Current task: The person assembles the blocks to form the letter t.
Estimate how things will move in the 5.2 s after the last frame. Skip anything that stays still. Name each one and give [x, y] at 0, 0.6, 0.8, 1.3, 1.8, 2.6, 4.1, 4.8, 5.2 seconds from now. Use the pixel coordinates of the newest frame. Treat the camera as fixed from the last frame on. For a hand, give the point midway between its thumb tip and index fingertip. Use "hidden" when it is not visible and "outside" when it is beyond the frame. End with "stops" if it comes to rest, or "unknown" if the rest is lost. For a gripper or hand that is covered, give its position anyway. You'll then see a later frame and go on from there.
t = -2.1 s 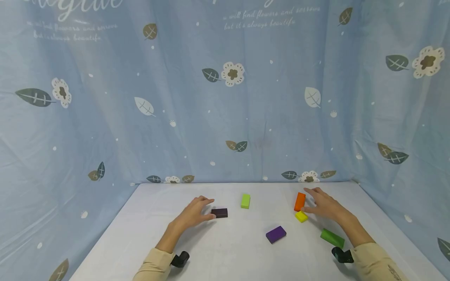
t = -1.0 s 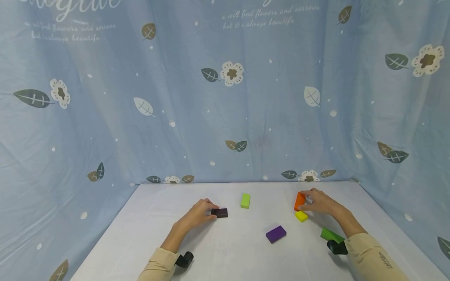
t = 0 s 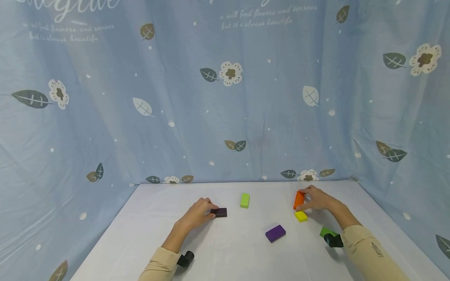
long orange block: [299, 200] [299, 200] [299, 200] [299, 200] [298, 199] [293, 199] [284, 205] [278, 208] [274, 209]
right hand: [299, 203] [298, 203] [299, 202] [298, 203] [297, 202] [291, 201] [281, 208] [274, 210] [270, 212]

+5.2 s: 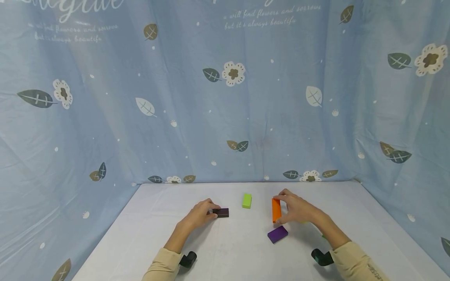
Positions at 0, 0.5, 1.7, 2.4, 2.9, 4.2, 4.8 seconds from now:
long orange block: [276, 210] [273, 212] [262, 218] [258, 222] [255, 225] [249, 231] [248, 230]
right hand: [273, 213] [269, 214] [259, 221] [254, 225] [250, 228] [245, 233] [245, 232]

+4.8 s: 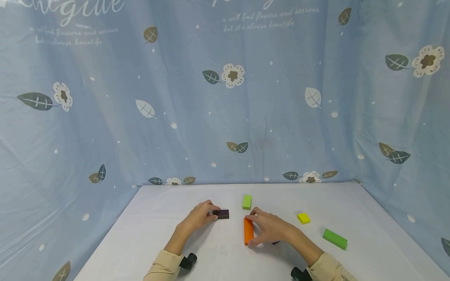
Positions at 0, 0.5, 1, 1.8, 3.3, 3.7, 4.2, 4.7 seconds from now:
dark brown block: [221, 214] [221, 214] [221, 214] [221, 214] [228, 214] [233, 213] [236, 213] [240, 213]
left hand: [217, 216] [217, 216] [217, 216] [217, 216] [223, 216] [228, 216] [233, 215] [235, 216]

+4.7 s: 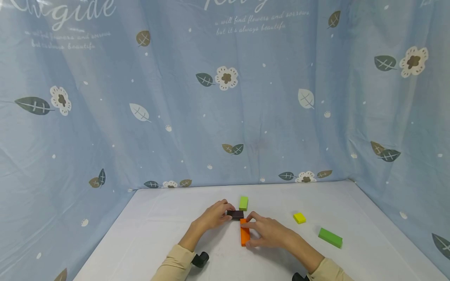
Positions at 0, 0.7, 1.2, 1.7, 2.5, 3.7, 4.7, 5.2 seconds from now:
left hand: [231, 217] [233, 218] [232, 219] [232, 219] [243, 233] stops
right hand: [242, 239] [242, 239] [242, 239] [242, 239] [241, 240] [242, 240] [251, 204] [247, 200]

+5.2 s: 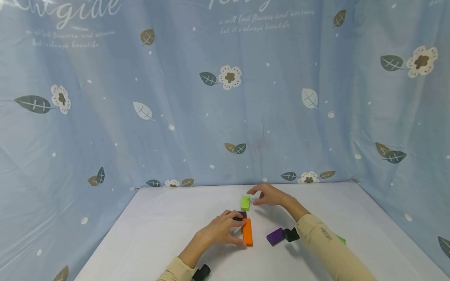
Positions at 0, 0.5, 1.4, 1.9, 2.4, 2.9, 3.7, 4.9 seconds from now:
light green block: [245, 203] [245, 203] [245, 203] [246, 203] [248, 203] [249, 203] [252, 205] [256, 213]
right hand: [250, 200] [246, 201] [245, 206] [245, 206] [247, 206] [248, 206] [251, 208] [255, 216]

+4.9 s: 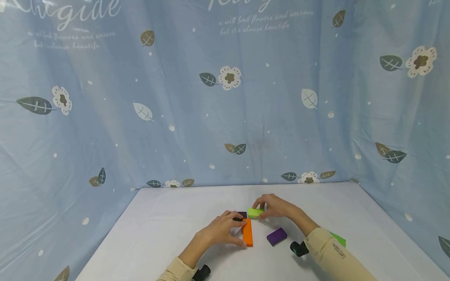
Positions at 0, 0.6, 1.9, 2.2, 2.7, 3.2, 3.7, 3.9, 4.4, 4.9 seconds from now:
right hand: [255, 216] [254, 219] [252, 220] [252, 220] [252, 220] [252, 220] [254, 216] [257, 218] [263, 221] [269, 226]

